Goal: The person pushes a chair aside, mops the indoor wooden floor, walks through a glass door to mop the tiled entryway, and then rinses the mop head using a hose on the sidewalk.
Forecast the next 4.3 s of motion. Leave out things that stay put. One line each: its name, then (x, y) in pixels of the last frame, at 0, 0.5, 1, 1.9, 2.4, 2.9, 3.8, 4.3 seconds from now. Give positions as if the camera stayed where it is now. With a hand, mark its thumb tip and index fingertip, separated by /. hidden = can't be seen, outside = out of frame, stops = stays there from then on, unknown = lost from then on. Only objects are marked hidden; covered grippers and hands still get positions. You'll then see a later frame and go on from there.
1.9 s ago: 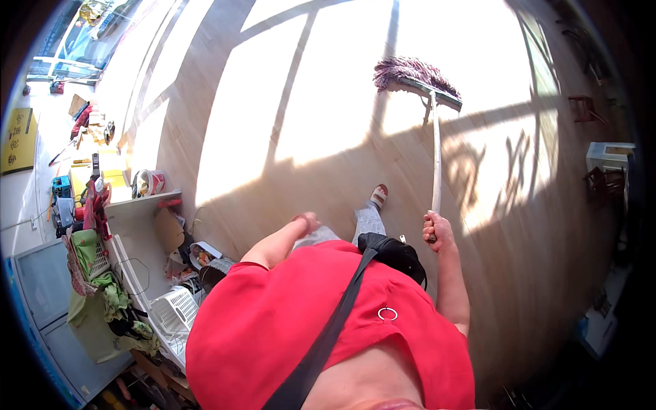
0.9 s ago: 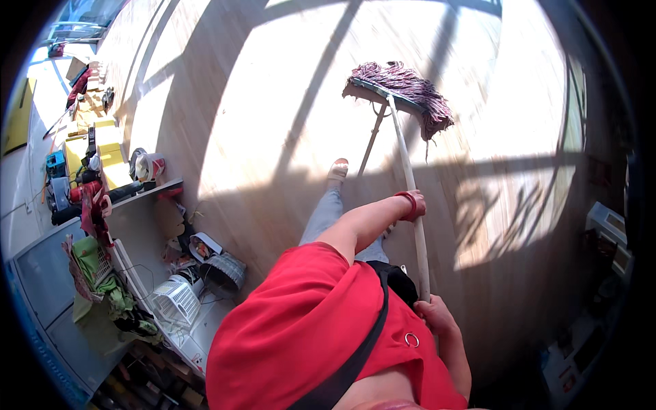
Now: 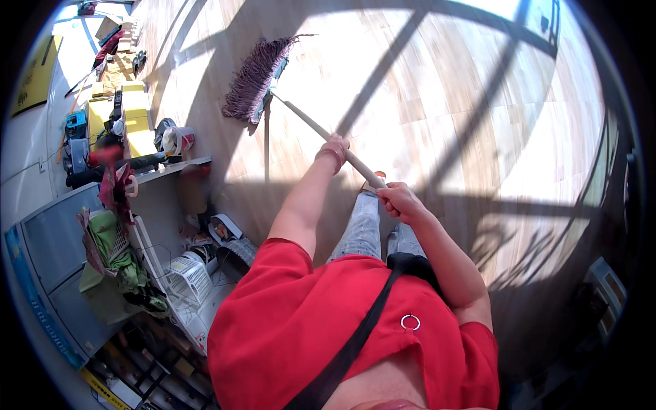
wide red string mop with wooden handle: (269, 90) (429, 137) (557, 194) (578, 141) (602, 115) hidden hidden hidden
left hand: (341, 155)/(345, 152) (499, 208)/(491, 197) (563, 222)/(556, 220) (526, 196)/(526, 195) (578, 138)/(572, 135) (561, 78)/(555, 75) unknown
right hand: (379, 193)/(384, 198) (545, 255)/(543, 257) (577, 279)/(580, 273) (544, 203)/(546, 207) (588, 132)/(590, 137) (606, 107)/(609, 114) unknown

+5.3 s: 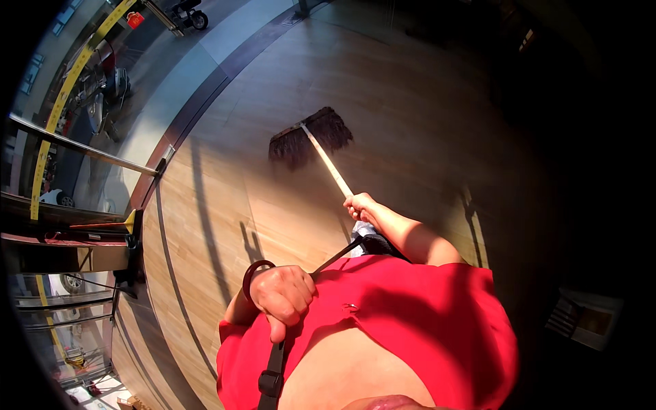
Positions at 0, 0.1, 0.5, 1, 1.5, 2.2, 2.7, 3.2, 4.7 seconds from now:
wide red string mop with wooden handle: (313, 139) (303, 124) (288, 88) (266, 44) (254, 26) (237, 7) outside outside (206, 12)
left hand: (277, 344)/(289, 319) (308, 300)/(316, 274) (269, 138)/(288, 139) (150, 39)/(159, 44) outside (232, 31)/(234, 34) (239, 13)/(239, 16) (233, 16)/(232, 19) outside
right hand: (344, 204)/(347, 202) (336, 174)/(340, 172) (307, 147)/(309, 147) (289, 79)/(291, 79) (284, 53)/(287, 52) (257, 23)/(258, 22) (241, 11)/(241, 11) outside outside

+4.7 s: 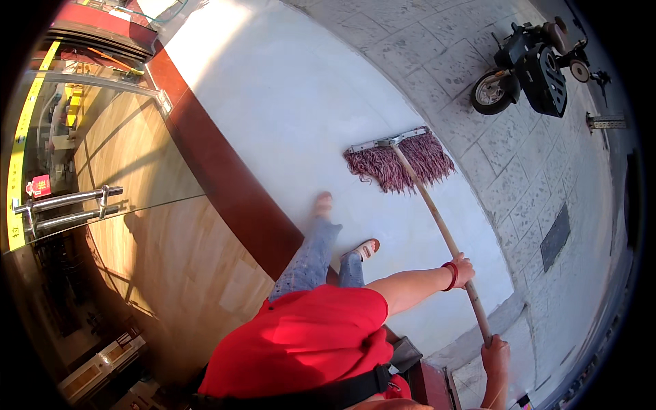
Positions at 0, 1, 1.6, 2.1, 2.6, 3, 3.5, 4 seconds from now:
wide red string mop with wooden handle: (404, 162) (233, 31) (196, 6) outside outside outside outside outside
left hand: (462, 287)/(462, 281) (255, 158)/(254, 162) (223, 109)/(226, 115) (197, 13)/(199, 17) outside outside outside outside
right hand: (488, 346)/(493, 346) (321, 66)/(326, 67) (234, 28)/(241, 28) (211, 10)/(219, 9) outside outside outside outside

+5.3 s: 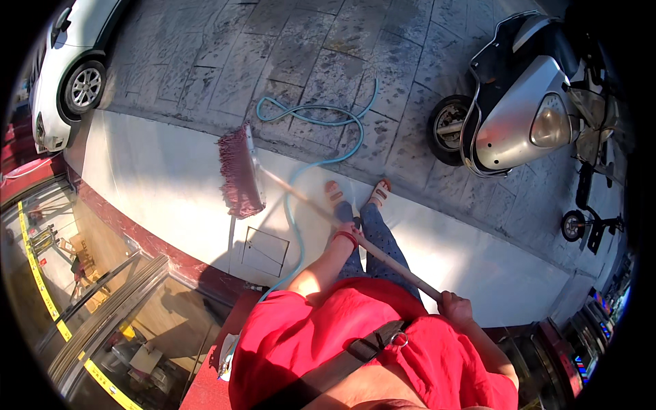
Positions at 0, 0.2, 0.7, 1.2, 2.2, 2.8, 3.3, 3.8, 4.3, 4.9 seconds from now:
wide red string mop with wooden handle: (254, 169) (266, 137) (345, 23) (382, 49) (362, 32) (412, 1) (453, 3) outside outside outside
left hand: (351, 221)/(350, 226) (357, 213)/(355, 217) (392, 164)/(390, 170) (391, 187)/(388, 193) (238, 220)/(238, 223) (331, 200)/(329, 202) (420, 76)/(401, 54) outside outside (421, 48)/(420, 45)
right hand: (441, 302)/(447, 302) (440, 303)/(446, 302) (407, 277)/(414, 273) (378, 234)/(386, 234) outside outside (471, 6)/(477, 15) unknown

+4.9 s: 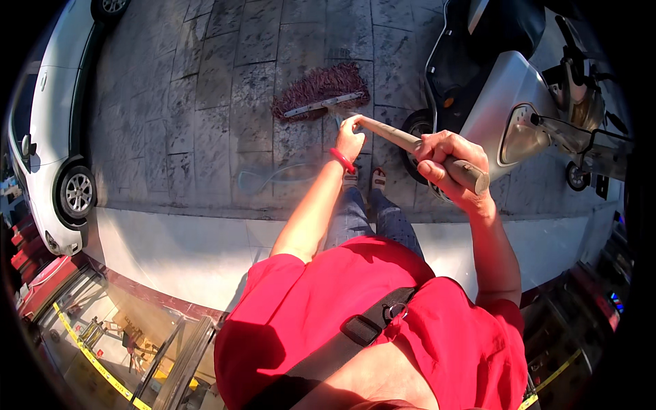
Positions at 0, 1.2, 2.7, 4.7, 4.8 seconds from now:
wide red string mop with wooden handle: (328, 100) (332, 54) (360, 94) (319, 127) (319, 126)
left hand: (361, 127)/(359, 121) (382, 182)/(378, 187) (388, 165)/(385, 170) (311, 218)/(308, 216) (310, 216)/(307, 214)
right hand: (420, 171)/(437, 163) (419, 303)/(421, 305) (398, 245)/(399, 249) (354, 150)/(358, 148) (349, 146)/(355, 143)

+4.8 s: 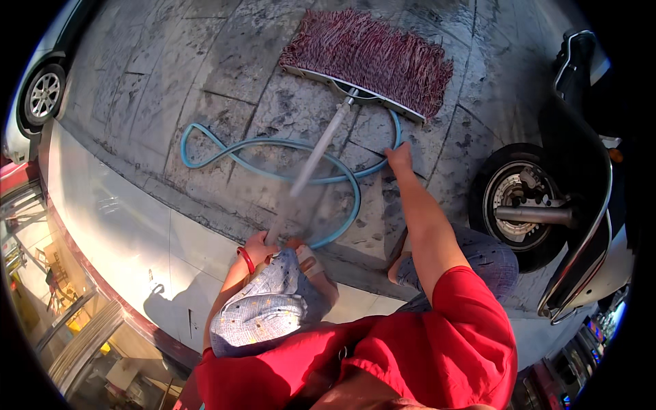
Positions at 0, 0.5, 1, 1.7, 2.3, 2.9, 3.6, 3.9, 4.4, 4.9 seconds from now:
wide red string mop with wooden handle: (357, 88) (361, 87) (351, 100) (343, 122) (328, 136) (327, 141) (329, 156) (327, 149) stops
light blue garden hose: (292, 145) (291, 160) (282, 164) (296, 170) (296, 180) (296, 180) (296, 180) (296, 180) (296, 180) (297, 191)
left hand: (279, 248)/(274, 242) (292, 233)/(288, 225) (285, 259)/(276, 248) (276, 272)/(268, 260) (269, 283)/(261, 273) (269, 289)/(261, 279) (274, 292)/(266, 283) (273, 297)/(266, 286) (242, 220)/(234, 204) (291, 193)/(295, 184)
right hand: (390, 147)/(399, 147) (399, 148)/(404, 150) (376, 111)/(380, 110) (389, 143)/(393, 148) (423, 101)/(440, 103) (347, 113)/(355, 108) (340, 122)/(347, 116) (336, 74)/(348, 63) (342, 151)/(344, 137) (415, 158)/(422, 162)

